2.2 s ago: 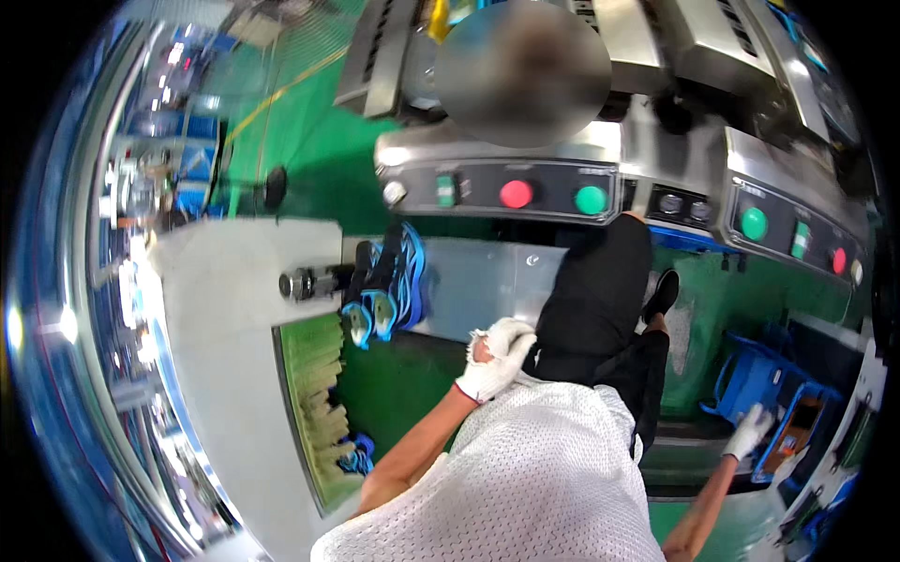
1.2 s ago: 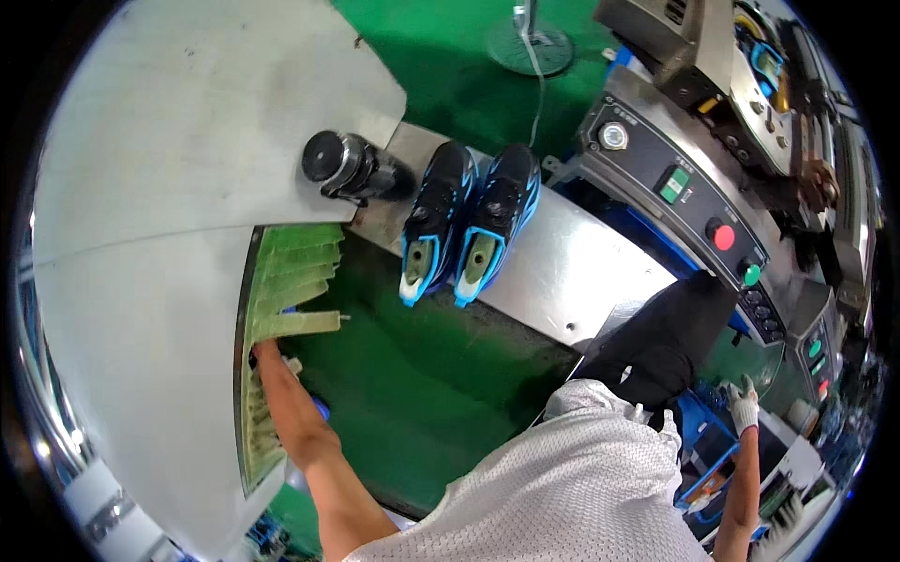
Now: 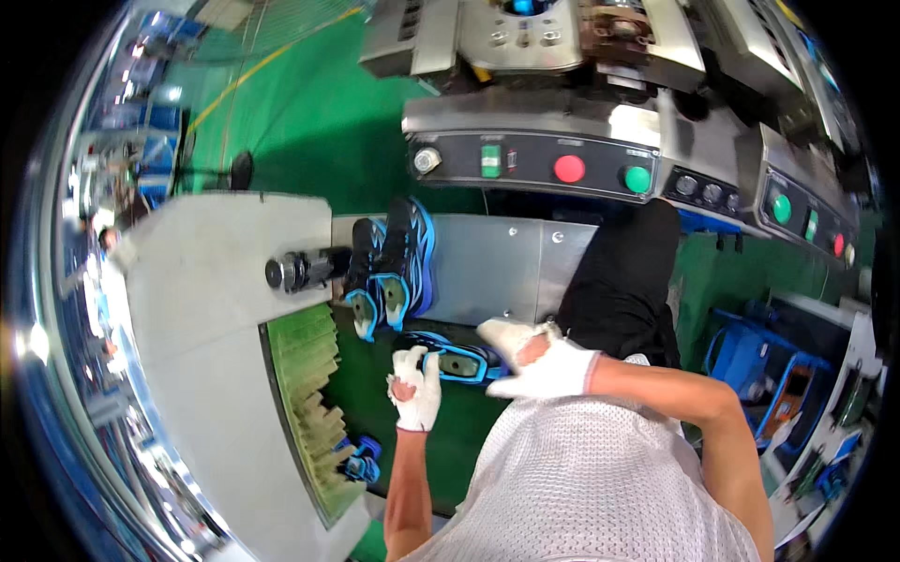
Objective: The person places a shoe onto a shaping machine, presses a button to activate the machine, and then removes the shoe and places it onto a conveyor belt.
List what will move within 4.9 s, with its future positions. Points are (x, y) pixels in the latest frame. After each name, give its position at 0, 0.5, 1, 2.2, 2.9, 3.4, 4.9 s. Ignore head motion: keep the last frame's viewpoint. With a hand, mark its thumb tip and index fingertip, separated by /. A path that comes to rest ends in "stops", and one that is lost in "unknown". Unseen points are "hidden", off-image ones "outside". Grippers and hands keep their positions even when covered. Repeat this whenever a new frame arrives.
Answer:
black and blue sneaker: (525, 6) (525, 6) outside (458, 260) (456, 264) (473, 283) hidden
black and blue sneaker: (450, 360) (601, 331) (725, 275) outside outside outside outside
left hand: (433, 356)/(425, 351) (552, 289)/(550, 265) outside (458, 297)/(431, 270) (467, 301)/(439, 273) (450, 299)/(429, 264) (662, 317)/(666, 295)
right hand: (496, 383)/(487, 326) (534, 324)/(542, 279) (707, 340)/(691, 279) outside outside (579, 235)/(601, 166) (854, 389)/(857, 396)

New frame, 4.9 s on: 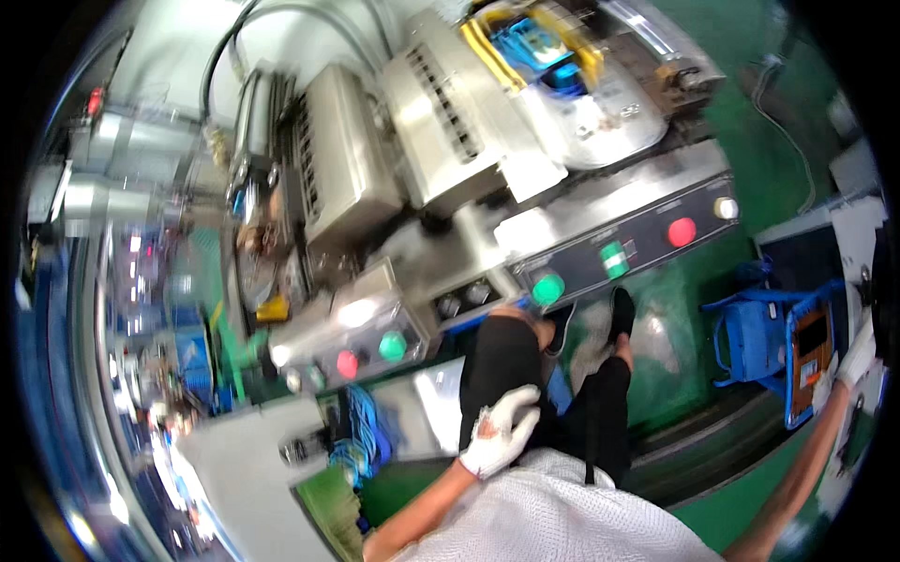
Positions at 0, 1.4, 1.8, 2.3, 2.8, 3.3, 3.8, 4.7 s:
black and blue sneaker: (537, 56) (537, 56) (537, 56) (537, 56) (537, 56) (528, 44) (516, 375) (490, 382)
black and blue sneaker: hidden (431, 559) (421, 503) (451, 410) (614, 390) (652, 372) (689, 163) (513, 35)
left hand: (535, 415)/(534, 393) outside (415, 515)/(410, 514) (499, 449)/(497, 422) (526, 48)/(482, 20) (493, 1)/outside (484, 384)/(501, 379) (463, 413)/(476, 391)

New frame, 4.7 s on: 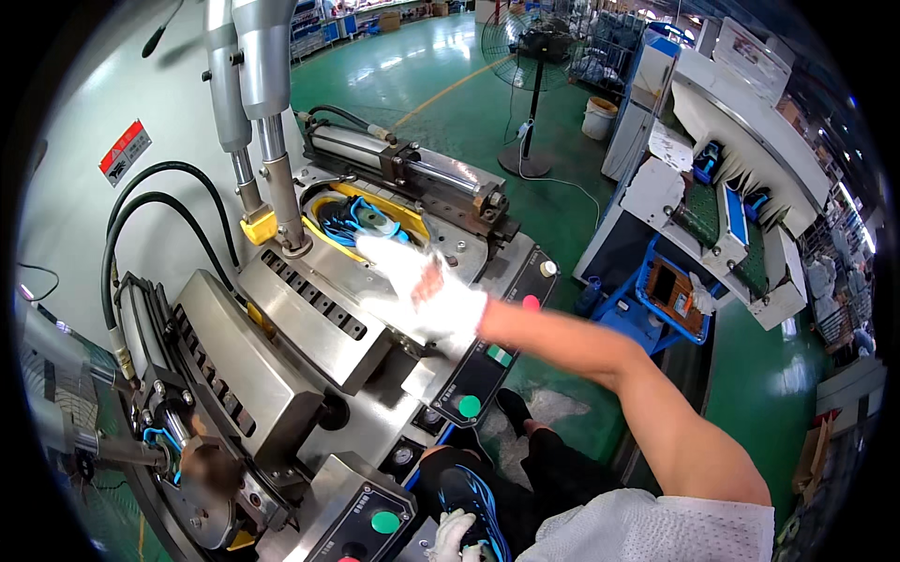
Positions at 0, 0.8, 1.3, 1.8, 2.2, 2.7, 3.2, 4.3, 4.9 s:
black and blue sneaker: (165, 452) (165, 452) (165, 452) (165, 452) (165, 452) (165, 452) (165, 452) (165, 452) (224, 447)
black and blue sneaker: (472, 511) (641, 429) (755, 259) hidden hidden hidden hidden hidden hidden
black and blue sneaker: hidden hidden hidden hidden outside outside outside outside (493, 505)
left hand: (476, 544)/(472, 520) (642, 444)/(664, 412) (625, 463)/(634, 439) outside outside outside outside outside (215, 418)/(184, 422)
right hand: (371, 306)/(367, 248) (613, 497)/(642, 429) (755, 273)/(758, 277) (723, 298)/(733, 297) (587, 405)/(585, 379) (561, 380)/(546, 357) (544, 388)/(530, 367) outside (556, 527)/(519, 486)

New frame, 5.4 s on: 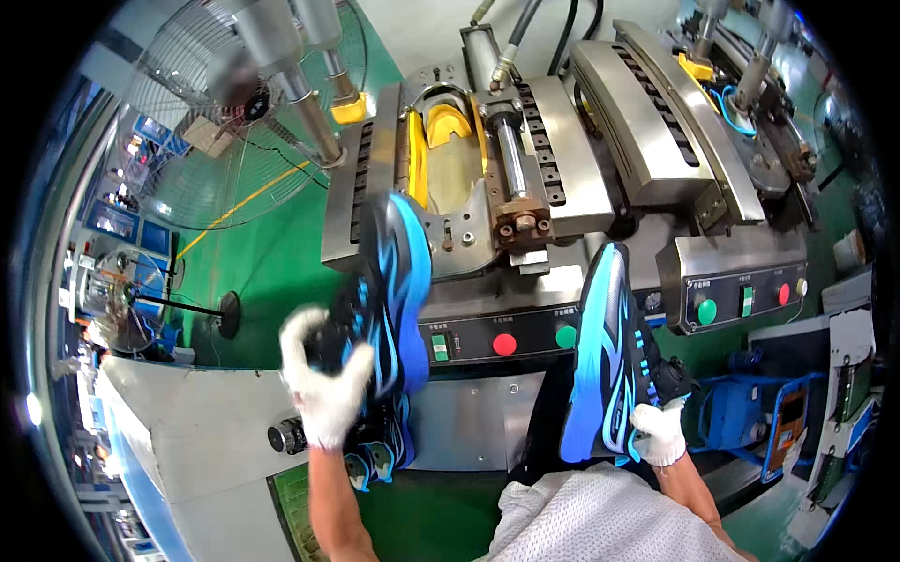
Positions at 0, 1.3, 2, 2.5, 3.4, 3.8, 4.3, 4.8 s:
black and blue sneaker: (382, 309) (432, 427) (476, 459) (738, 446) hidden hidden hidden hidden
black and blue sneaker: (612, 358) (446, 152) (505, 177) stops
left hand: (354, 349)/(316, 317) (458, 453)/(425, 440) (447, 443)/(446, 437) (723, 487)/(753, 468) (625, 452)/(628, 424) (498, 463)/(494, 454) outside outside
right hand: (625, 415)/(627, 366) (419, 152)/(442, 136) (531, 415)/(537, 348) (659, 489)/(714, 452) unknown

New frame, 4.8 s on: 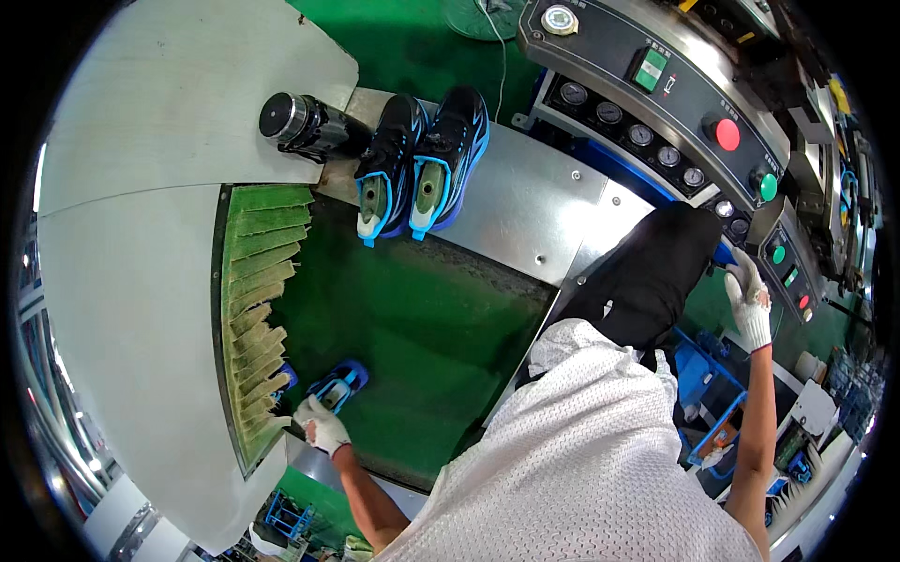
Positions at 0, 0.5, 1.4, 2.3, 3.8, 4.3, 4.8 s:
black and blue sneaker: hidden hidden hidden (854, 258) (668, 273) (749, 390) (735, 513)
black and blue sneaker: (335, 388) (449, 306) (745, 353) (787, 352) (864, 192) stops
left hand: (314, 399)/(312, 403) (409, 309)/(403, 302) (847, 194)/(848, 157) (873, 252)/(876, 250) (684, 284)/(699, 281) (754, 434)/(768, 443) (708, 396)/(725, 397)
right hand: (729, 277)/(736, 250) (639, 309)/(642, 263) (713, 371)/(701, 346) (758, 367)/(739, 366) (744, 219)/(780, 204) (710, 396)/(748, 423) (744, 511)/(727, 517)

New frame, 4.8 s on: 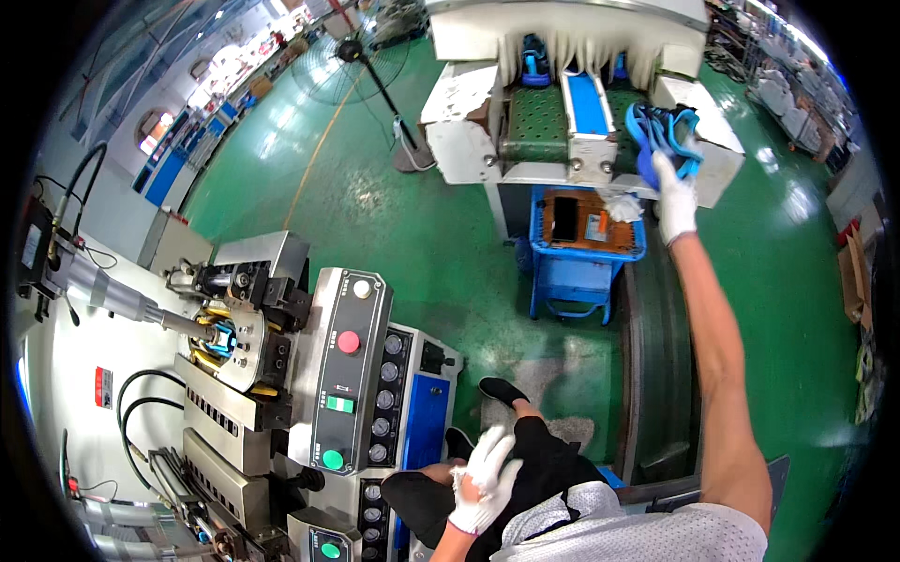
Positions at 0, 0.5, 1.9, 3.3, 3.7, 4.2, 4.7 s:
black and blue sneaker: (198, 530) (198, 530) (198, 530) (198, 530) (198, 530) (225, 536) outside
black and blue sneaker: hidden hidden outside outside (398, 517) (417, 501) (295, 547)
left hand: (517, 466)/(511, 441) (477, 506)/(467, 498) outside outside (240, 540)/(219, 542) (221, 530)/(210, 538) outside
right hand: (655, 155)/(676, 154) (653, 172)/(664, 163) (444, 479)/(427, 467) outside (394, 526)/(384, 509) (421, 527)/(399, 483) (340, 539)/(330, 520)

